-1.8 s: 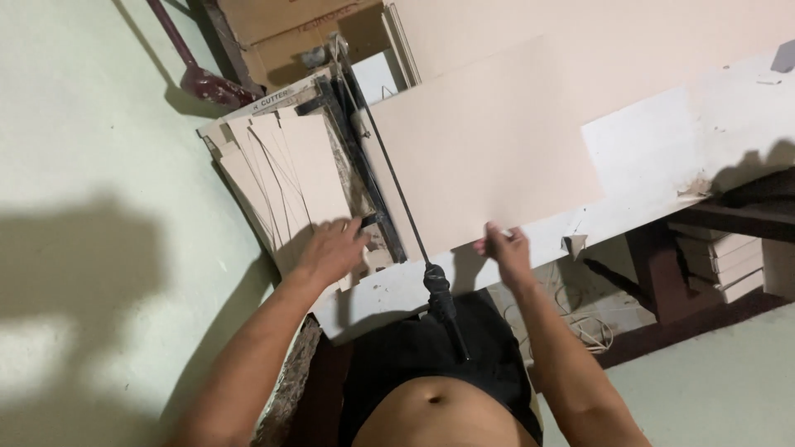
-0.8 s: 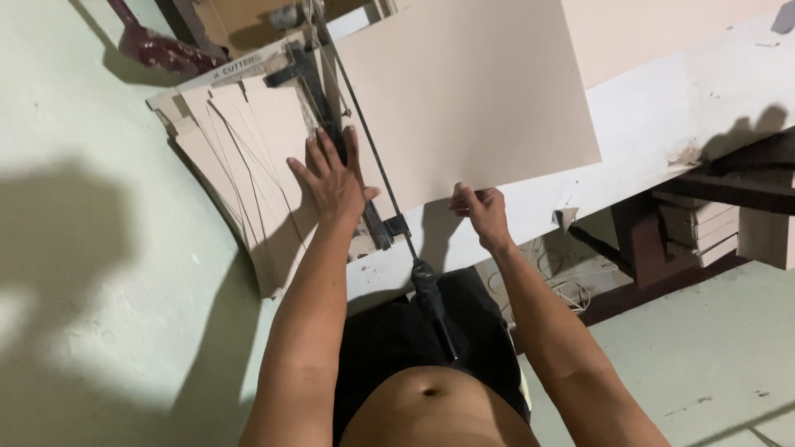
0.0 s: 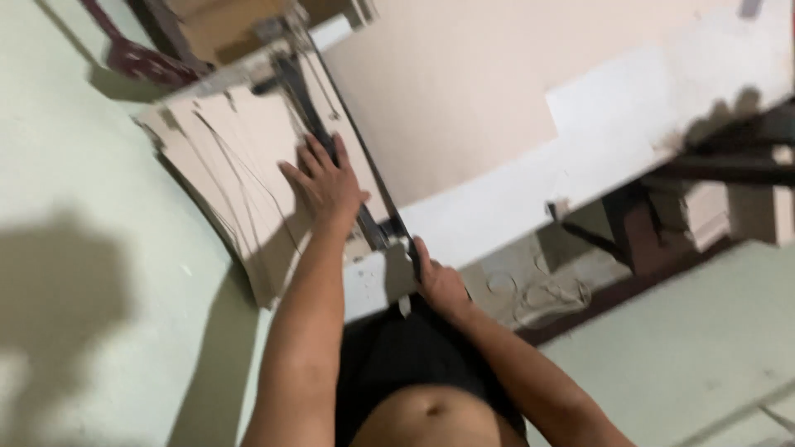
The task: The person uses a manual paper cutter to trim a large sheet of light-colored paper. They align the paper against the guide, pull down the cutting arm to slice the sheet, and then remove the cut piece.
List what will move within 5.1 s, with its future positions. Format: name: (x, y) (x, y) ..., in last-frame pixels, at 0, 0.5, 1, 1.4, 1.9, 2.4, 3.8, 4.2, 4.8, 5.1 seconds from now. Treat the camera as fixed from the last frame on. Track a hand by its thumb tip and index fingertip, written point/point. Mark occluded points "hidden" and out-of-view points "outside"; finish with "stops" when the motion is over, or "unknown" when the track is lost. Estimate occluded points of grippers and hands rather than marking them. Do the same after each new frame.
cutter blade arm with black handle: (383, 186) (390, 205) (390, 205) (390, 205) (382, 191) (385, 202) (386, 205) stops
large beige paper sheet: (442, 109) (442, 109) (439, 129) (426, 118) (430, 111) (430, 111) (430, 111) (423, 113) (410, 126) (407, 124)
black cutter clamp bar: (330, 151) (351, 148) (339, 168) (335, 158) (333, 155) (352, 153) (333, 159) (348, 162) (336, 160) (333, 160)
beige paper strip: (340, 130) (341, 165) (284, 161) hidden hidden hidden hidden hidden hidden hidden
beige paper strip: hidden hidden hidden hidden (343, 134) (332, 170) (275, 155) hidden hidden hidden
beige paper strip: hidden hidden hidden hidden hidden hidden hidden (312, 168) (274, 159) (274, 159)
left hand: (372, 199)/(336, 140) (355, 213)/(352, 211) (348, 211)/(344, 179) (371, 206)/(335, 148) (370, 203)/(337, 142) (378, 244)/(366, 250) (376, 192)/(360, 162) (352, 246)/(353, 252) (369, 195)/(342, 156) (374, 209)/(341, 145)
right hand: (420, 283)/(421, 242) (465, 206)/(466, 213) (451, 208)/(449, 219) (432, 213)/(436, 230) (416, 284)/(418, 244) (467, 184)/(475, 189) (407, 293)/(424, 247) (491, 158)/(517, 123) (492, 166)/(493, 136) (487, 165)/(488, 137)

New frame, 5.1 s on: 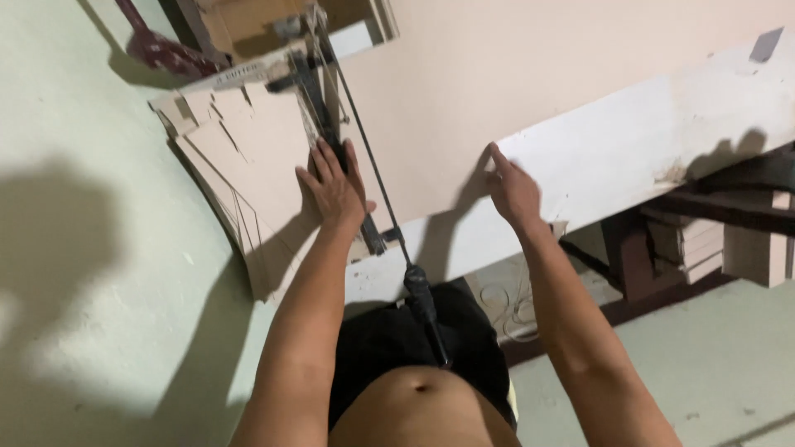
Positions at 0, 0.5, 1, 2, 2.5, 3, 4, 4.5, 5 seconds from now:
cutter blade arm with black handle: (390, 211) (386, 190) (390, 209) (390, 209) (388, 183) (391, 209) (391, 209) (389, 191) (391, 206)
black cutter clamp bar: (338, 155) (336, 153) (350, 152) (339, 150) (339, 148) (364, 156) (341, 154) (343, 159) (343, 149)
beige paper strip: hidden (351, 135) (347, 172) (283, 145) hidden hidden hidden hidden hidden
beige paper strip: hidden hidden hidden hidden (356, 130) (341, 164) (278, 152) hidden hidden
left hand: (374, 207)/(346, 142) (372, 205)/(345, 141) (386, 222)/(379, 240) (371, 200)/(345, 140) (376, 199)/(346, 142) (367, 225)/(362, 234) (371, 200)/(344, 143) (378, 206)/(347, 141) (369, 187)/(371, 189)
right hand: (490, 173)/(493, 146) (408, 275)/(417, 241) (472, 191)/(492, 151) (414, 257)/(442, 203) (412, 275)/(416, 241) (455, 199)/(472, 160) (399, 297)/(426, 236) (411, 274)/(417, 240) (438, 222)/(453, 190)

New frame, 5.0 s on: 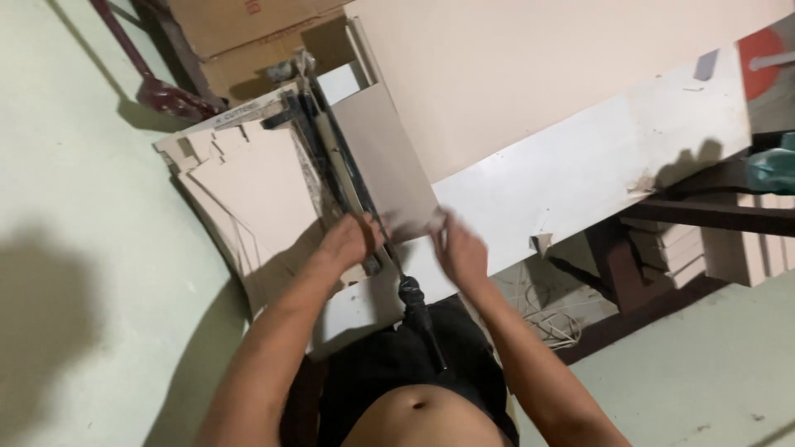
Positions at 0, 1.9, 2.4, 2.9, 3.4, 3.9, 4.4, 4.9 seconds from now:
large beige paper sheet: (388, 161) (378, 168) (373, 164) (374, 181) (361, 169) (370, 168) (370, 168) (368, 158)
beige paper strip: hidden (345, 177) (280, 197) (280, 197) hidden hidden hidden hidden
beige paper strip: hidden hidden hidden hidden hidden (339, 165) (342, 178) (283, 191)
left hand: (360, 217)/(362, 218) (357, 207)/(363, 210) (317, 268)/(325, 263) (338, 248)/(343, 239) (366, 225)/(337, 174) (363, 228)/(336, 172) (333, 214)/(358, 200) (327, 286)/(334, 268)
right hand: (425, 244)/(437, 214) (412, 268)/(414, 262) (408, 224)/(418, 214) (408, 230)/(412, 225) (396, 220)/(395, 200) (396, 303)/(407, 278) (410, 269)/(412, 266) (387, 215)/(404, 204)

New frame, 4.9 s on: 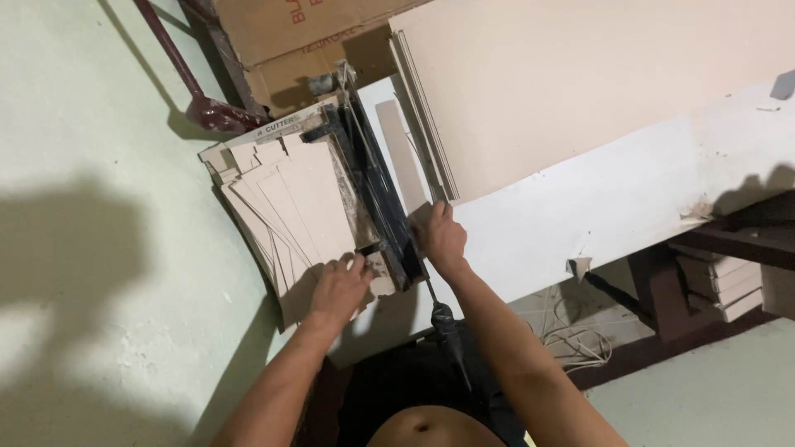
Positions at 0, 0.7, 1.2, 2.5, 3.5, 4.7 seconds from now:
large beige paper sheet: (404, 168) (385, 193) (385, 189) (383, 202) (287, 238) hidden
large beige paper sheet: (590, 75) (590, 75) (590, 75) (590, 75) (590, 75) (633, 61)
left hand: (356, 295)/(364, 277) (373, 250)/(376, 226) (398, 239)/(374, 186) (405, 226)/(410, 234) (281, 210)/(251, 200) (510, 166)/(493, 160)
right hand: (420, 227)/(438, 216) (412, 229)/(413, 229) (418, 229)/(417, 226) (518, 341)/(527, 299) (573, 272)/(577, 261) (555, 150)/(551, 165)

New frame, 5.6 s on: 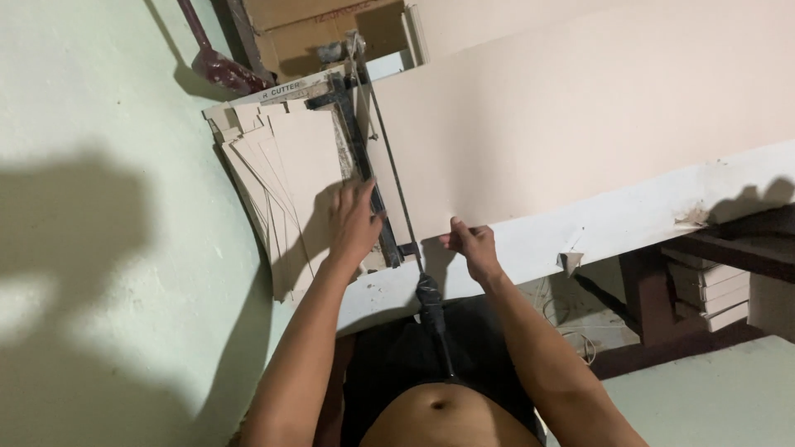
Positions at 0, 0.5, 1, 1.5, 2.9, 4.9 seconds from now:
large beige paper sheet: (584, 112) (575, 109) (597, 107) (597, 107) (579, 117) (607, 109)
beige paper strip: hidden hidden (384, 164) (381, 167) (304, 182) hidden
left hand: (387, 209)/(374, 176) (389, 212)/(370, 152) (388, 215)/(370, 152) (379, 193)/(383, 195) (391, 189)/(371, 154) (369, 260)/(367, 263)
right hand: (452, 218)/(448, 233) (445, 224)/(443, 237) (415, 292)/(427, 264) (469, 238)/(470, 244) (474, 214)/(471, 221) (498, 206)/(502, 216)

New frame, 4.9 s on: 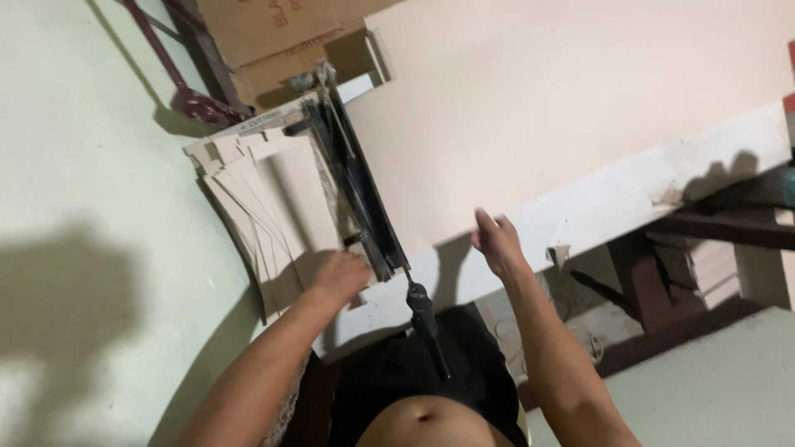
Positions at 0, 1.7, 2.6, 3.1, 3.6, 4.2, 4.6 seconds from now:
large beige paper sheet: (565, 112) (579, 115) (554, 118) (554, 118) (554, 118) (517, 130) (545, 126)
beige paper strip: hidden (347, 200) (300, 191) (300, 191) hidden hidden hidden
beige paper strip: hidden hidden hidden (367, 184) (338, 197) (297, 187) (297, 187)
left hand: (360, 280)/(358, 283) (375, 270)/(375, 272) (380, 235)/(353, 184) (380, 236)/(356, 181) (373, 267)/(368, 273) (385, 222)/(352, 185) (381, 234)/(356, 196)
right hand: (478, 213)/(484, 223) (482, 213)/(479, 227) (433, 260)/(440, 257) (418, 323)/(425, 276) (482, 218)/(496, 229) (456, 230)/(456, 230) (477, 240)/(479, 241)

